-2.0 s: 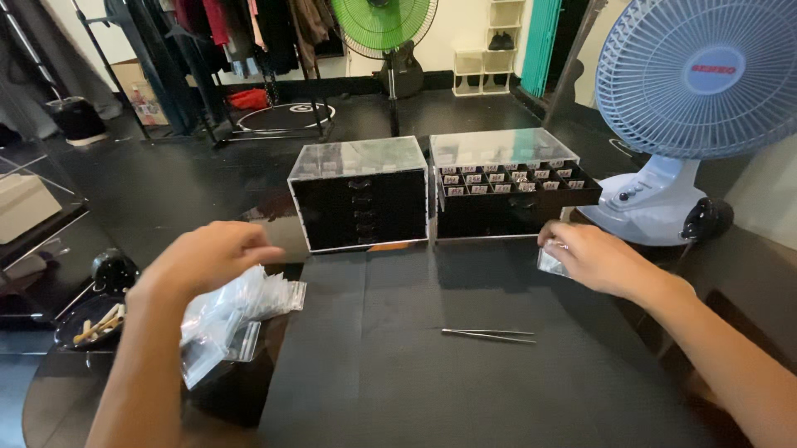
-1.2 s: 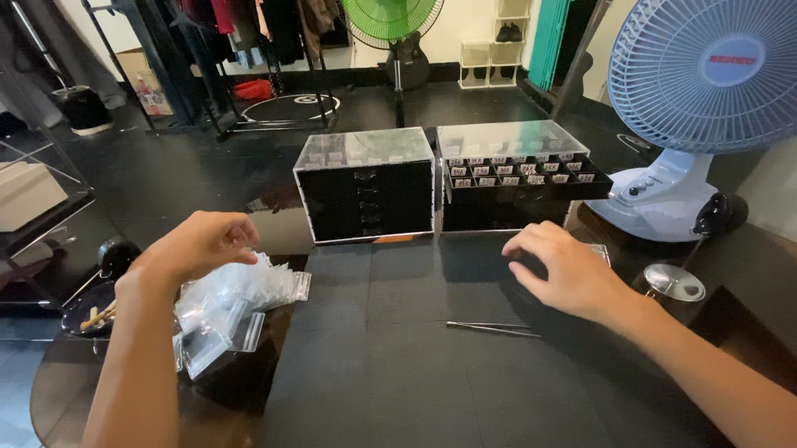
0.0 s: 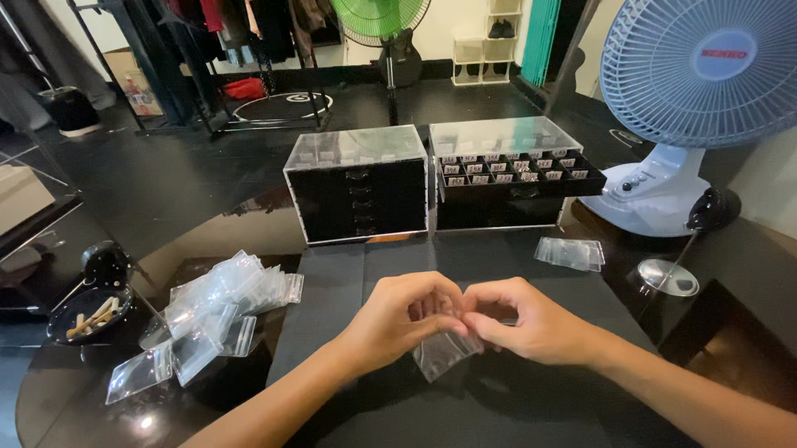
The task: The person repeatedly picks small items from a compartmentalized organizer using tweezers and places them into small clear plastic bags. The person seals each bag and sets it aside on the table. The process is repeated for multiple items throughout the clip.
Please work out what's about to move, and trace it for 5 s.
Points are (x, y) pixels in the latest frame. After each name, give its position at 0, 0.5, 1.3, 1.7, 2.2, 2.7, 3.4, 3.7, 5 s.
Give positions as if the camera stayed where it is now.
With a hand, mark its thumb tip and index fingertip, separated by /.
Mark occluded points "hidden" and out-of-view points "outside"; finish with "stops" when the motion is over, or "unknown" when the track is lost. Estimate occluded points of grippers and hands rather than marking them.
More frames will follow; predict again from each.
metal tweezers: (485, 330) (485, 330) (485, 330) (485, 330) (485, 330) (513, 286) (552, 225) (569, 199) (578, 154)
small clear zip bag: (446, 348) (449, 340) (451, 317) (451, 310) (458, 314) (455, 313) (404, 268) (405, 273) (413, 281)
left hand: (467, 331)/(460, 315) (456, 314)/(448, 317) (469, 350)/(470, 286) (470, 329)/(464, 286) (474, 329)/(476, 293) (476, 317)/(476, 286) (417, 282)/(413, 251) (425, 285)/(414, 260) (429, 292)/(423, 267)
right hand: (462, 318)/(473, 340) (454, 324)/(469, 336) (465, 300)/(466, 308) (462, 305)/(473, 306) (455, 308)/(477, 306) (464, 297)/(473, 311) (484, 307)/(477, 299) (562, 190)/(559, 185) (581, 152)/(582, 155)

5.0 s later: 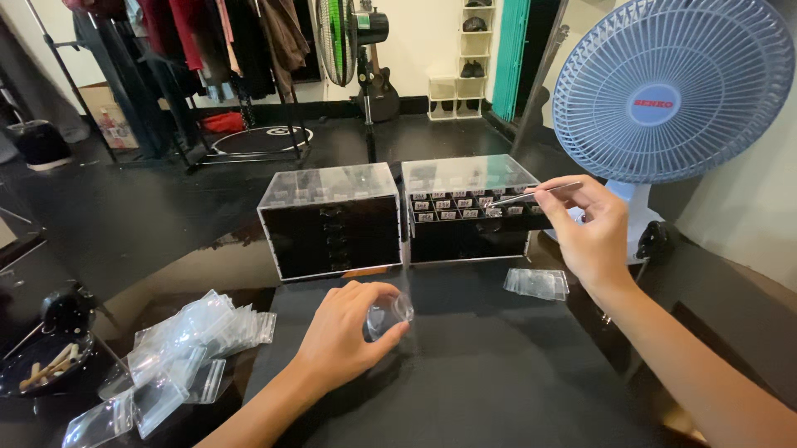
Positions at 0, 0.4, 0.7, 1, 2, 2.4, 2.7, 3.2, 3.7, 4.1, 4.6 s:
metal tweezers: (533, 195) (531, 200) (531, 201) (533, 200) (467, 291) (460, 386) stops
small clear zip bag: (387, 316) (390, 318) (391, 320) (390, 320) (384, 334) (406, 322) (421, 330) (429, 334) (430, 330) (426, 328) (431, 319)
left hand: (403, 327)/(397, 302) (407, 331)/(400, 303) (407, 333)/(401, 306) (409, 334)/(401, 306) (398, 312)/(386, 303) (397, 303)/(401, 294) (426, 329)/(424, 317) (429, 328)/(427, 333) (424, 326)/(424, 334) (430, 333)/(424, 329) (425, 326)/(428, 319)
right hand: (538, 192)/(539, 195) (536, 196)/(536, 200) (535, 197)/(536, 200) (538, 195)/(539, 197) (466, 295)/(448, 283) (442, 321)/(441, 323) (433, 323)/(429, 330) (434, 331)/(434, 333) (436, 324)/(444, 327) (439, 320)/(440, 327) (444, 309)/(446, 312)

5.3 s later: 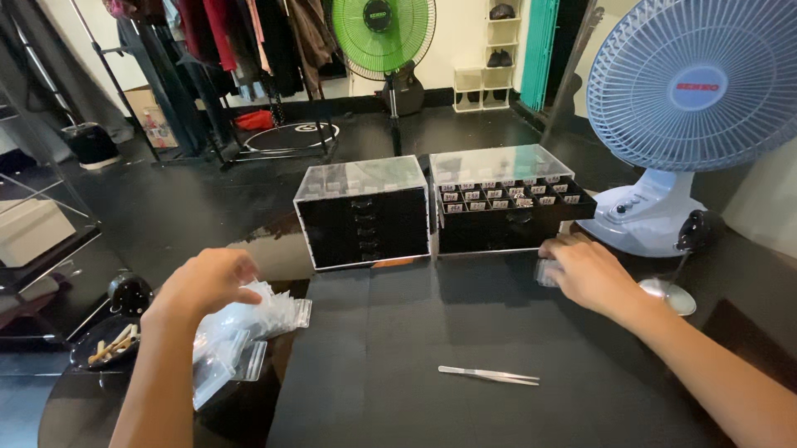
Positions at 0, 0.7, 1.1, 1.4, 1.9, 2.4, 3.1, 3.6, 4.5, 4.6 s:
metal tweezers: (488, 376) (488, 376) (488, 376) (488, 376) (488, 376) (488, 376) (488, 376) (488, 376) (534, 223) (549, 203)
small clear zip bag: hidden (442, 307) (461, 320) (456, 333) (458, 329) (457, 328) (462, 332) (459, 330) (412, 291) (414, 292)
left hand: (258, 301)/(254, 278) (435, 299)/(430, 296) (450, 315)/(456, 305) (432, 304)/(453, 322) (474, 345)/(453, 318) (474, 342)/(468, 304) (471, 342)/(471, 304) (465, 340)/(473, 300) (425, 302)/(424, 273) (428, 303)/(427, 276)
right hand: (549, 271)/(545, 256) (471, 304)/(464, 309) (468, 314)/(470, 324) (460, 322)/(463, 330) (465, 314)/(466, 321) (459, 328)/(476, 326) (468, 331)/(484, 333) (466, 321)/(478, 331) (525, 231)/(526, 231) (539, 211)/(552, 210)

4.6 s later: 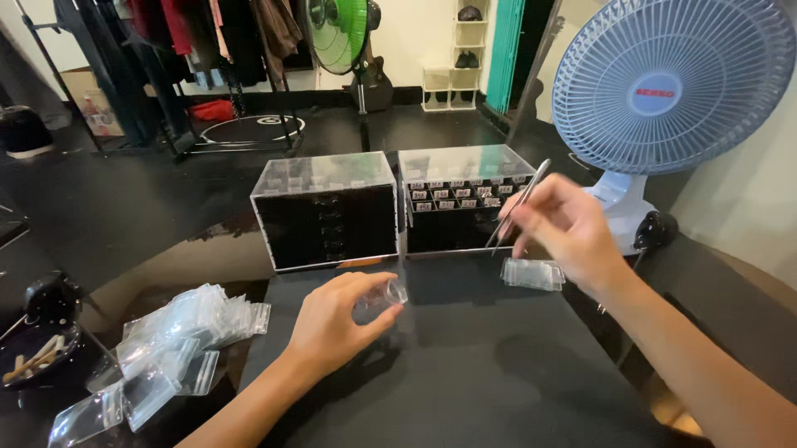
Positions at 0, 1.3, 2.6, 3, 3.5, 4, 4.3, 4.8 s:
metal tweezers: (518, 207) (520, 190) (455, 383) stops
small clear zip bag: (381, 297) (389, 307) (427, 323) (427, 329) (426, 324) (425, 320) (425, 325) (430, 317)
left hand: (395, 309)/(394, 280) (406, 317)/(404, 290) (417, 315)/(413, 319) (426, 323)/(421, 328) (419, 317)/(421, 317) (415, 308)/(416, 311) (421, 317)/(421, 323) (420, 315)/(415, 327)
right hand: (509, 214)/(521, 214) (513, 185)/(537, 187) (431, 318)/(429, 311) (431, 319)/(435, 325) (431, 312)/(434, 318) (438, 306)/(441, 315) (432, 316)/(435, 320) (432, 304)/(443, 306)

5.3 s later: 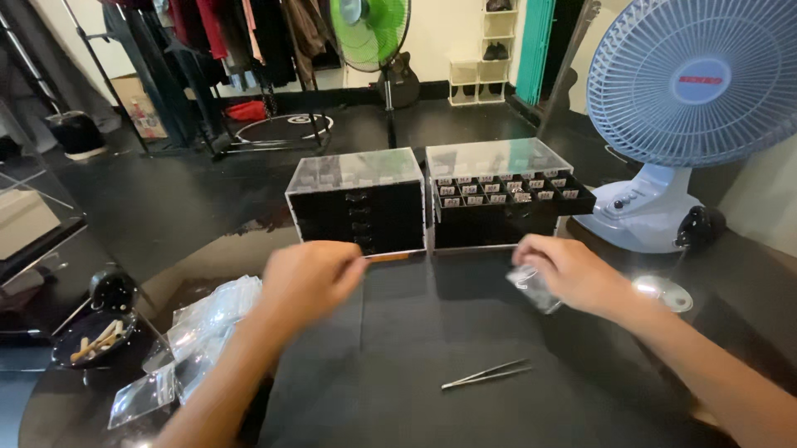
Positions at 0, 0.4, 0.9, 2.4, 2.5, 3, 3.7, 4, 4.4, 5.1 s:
metal tweezers: (486, 375) (486, 375) (486, 375) (486, 375) (486, 375) (486, 375) (486, 375) (486, 375) (486, 375) (534, 213)
small clear zip bag: (534, 287) (541, 269) (560, 267) stops
small clear zip bag: hidden hidden (265, 281) (441, 339) (441, 341) (452, 328) (465, 335) (455, 337) (428, 307) (411, 297)
left hand: (358, 264)/(351, 272) (239, 308)/(245, 287) (261, 267)/(261, 276) (422, 311)/(454, 325) (430, 305)/(450, 328) (449, 323)/(450, 318) (469, 341)/(475, 324) (468, 338)/(472, 321) (446, 321)/(444, 288) (428, 308)/(425, 278)
right hand: (527, 261)/(520, 259) (541, 269)/(535, 237) (487, 312)/(470, 295) (456, 321)/(457, 335) (455, 319)/(458, 335) (460, 311)/(461, 321) (449, 334)/(475, 338) (459, 334)/(472, 334) (473, 332)/(493, 333) (533, 222)/(525, 212)

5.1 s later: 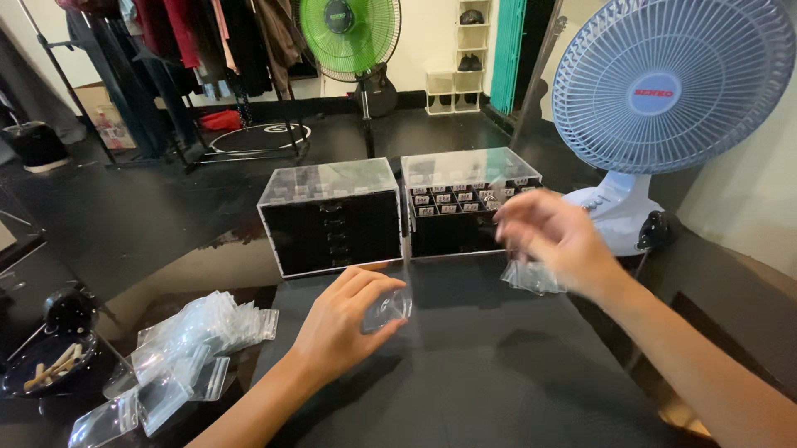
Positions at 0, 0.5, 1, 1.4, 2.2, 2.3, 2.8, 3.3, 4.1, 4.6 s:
metal tweezers: (506, 221) (528, 190) (528, 189) (527, 189) (523, 193) (491, 232) (464, 261) (461, 367) stops
small clear zip bag: (387, 309) (391, 311) (391, 314) (392, 315) (392, 313) (394, 310) (387, 310) (415, 319) (428, 324) (433, 333)
left hand: (405, 319)/(401, 289) (410, 324)/(406, 290) (411, 329)/(408, 293) (411, 330)/(408, 295) (415, 328)/(408, 293) (417, 326)/(409, 291) (416, 322)/(408, 304) (412, 307)/(414, 306) (420, 319)/(419, 330) (426, 324)/(423, 335)
right hand: (506, 231)/(497, 221) (524, 187)/(534, 190) (523, 187)/(535, 192) (522, 188)/(533, 192) (520, 191)/(529, 196) (488, 237)/(491, 231) (461, 280)/(457, 278) (436, 326)/(435, 320) (441, 314)/(445, 322) (432, 322)/(440, 327)

